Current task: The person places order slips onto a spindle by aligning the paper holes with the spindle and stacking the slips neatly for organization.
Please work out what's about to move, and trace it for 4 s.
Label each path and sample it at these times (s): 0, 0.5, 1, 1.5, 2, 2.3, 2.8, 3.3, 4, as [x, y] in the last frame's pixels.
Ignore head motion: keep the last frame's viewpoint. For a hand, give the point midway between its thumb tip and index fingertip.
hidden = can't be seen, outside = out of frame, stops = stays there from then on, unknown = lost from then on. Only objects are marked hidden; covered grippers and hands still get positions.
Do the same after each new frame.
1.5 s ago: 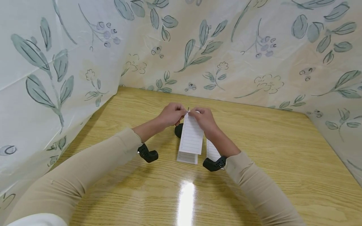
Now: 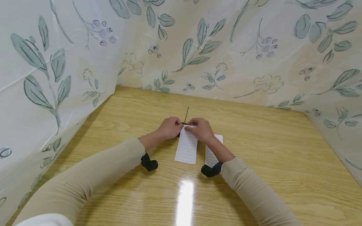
white lined order slip: [187, 144] [187, 146] [184, 151] [187, 155] stops
left hand: [183, 128] [182, 129] [180, 130] [190, 135] [202, 137] [204, 138] [206, 140] [208, 141] [211, 141]
right hand: [187, 127] [188, 128] [193, 128] [203, 141] [213, 147] [214, 146] [215, 146] [215, 145] [215, 142]

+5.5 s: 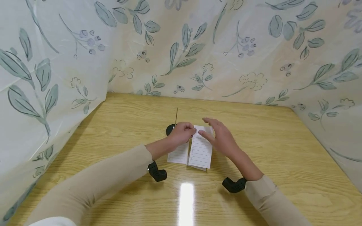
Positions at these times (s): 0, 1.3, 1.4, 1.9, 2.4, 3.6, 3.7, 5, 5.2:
white lined order slip: [201, 147] [191, 136] [191, 135] [185, 129] [183, 126] [177, 127] [177, 128] [180, 134] [180, 136]
left hand: [197, 132] [178, 116] [178, 115] [177, 110] [177, 106] [175, 107] [175, 108] [176, 116] [176, 118]
right hand: [202, 127] [187, 117] [186, 116] [182, 110] [181, 107] [177, 109] [177, 109] [180, 116] [180, 118]

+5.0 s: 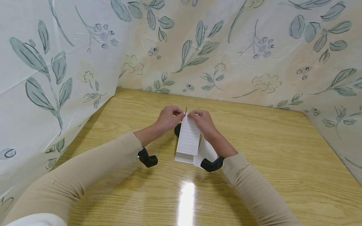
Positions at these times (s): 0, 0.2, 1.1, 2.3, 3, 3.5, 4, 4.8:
white lined order slip: [189, 134] [189, 137] [189, 145] [189, 148] [187, 153] stops
white lined order slip: [206, 151] [206, 151] [206, 151] [206, 151] [212, 155] [215, 158] [220, 159] [214, 156]
left hand: [185, 116] [185, 118] [184, 126] [182, 126] [188, 136] [195, 140] [206, 141] [200, 133]
right hand: [189, 116] [189, 118] [188, 126] [196, 127] [207, 144] [207, 145] [207, 143] [204, 132]

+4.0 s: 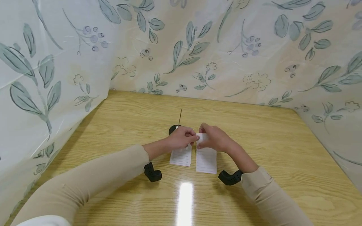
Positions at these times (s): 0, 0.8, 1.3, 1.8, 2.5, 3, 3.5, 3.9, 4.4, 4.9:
white lined order slip: [206, 153] [202, 148] [197, 143] [192, 135] [185, 130] [183, 131] [182, 126] [184, 126] [183, 131] [183, 136]
left hand: [199, 139] [193, 131] [184, 119] [181, 112] [181, 110] [178, 112] [180, 107] [181, 107] [180, 112] [178, 119]
right hand: [200, 142] [197, 131] [190, 125] [187, 117] [184, 111] [182, 111] [183, 109] [183, 108] [183, 113] [184, 120]

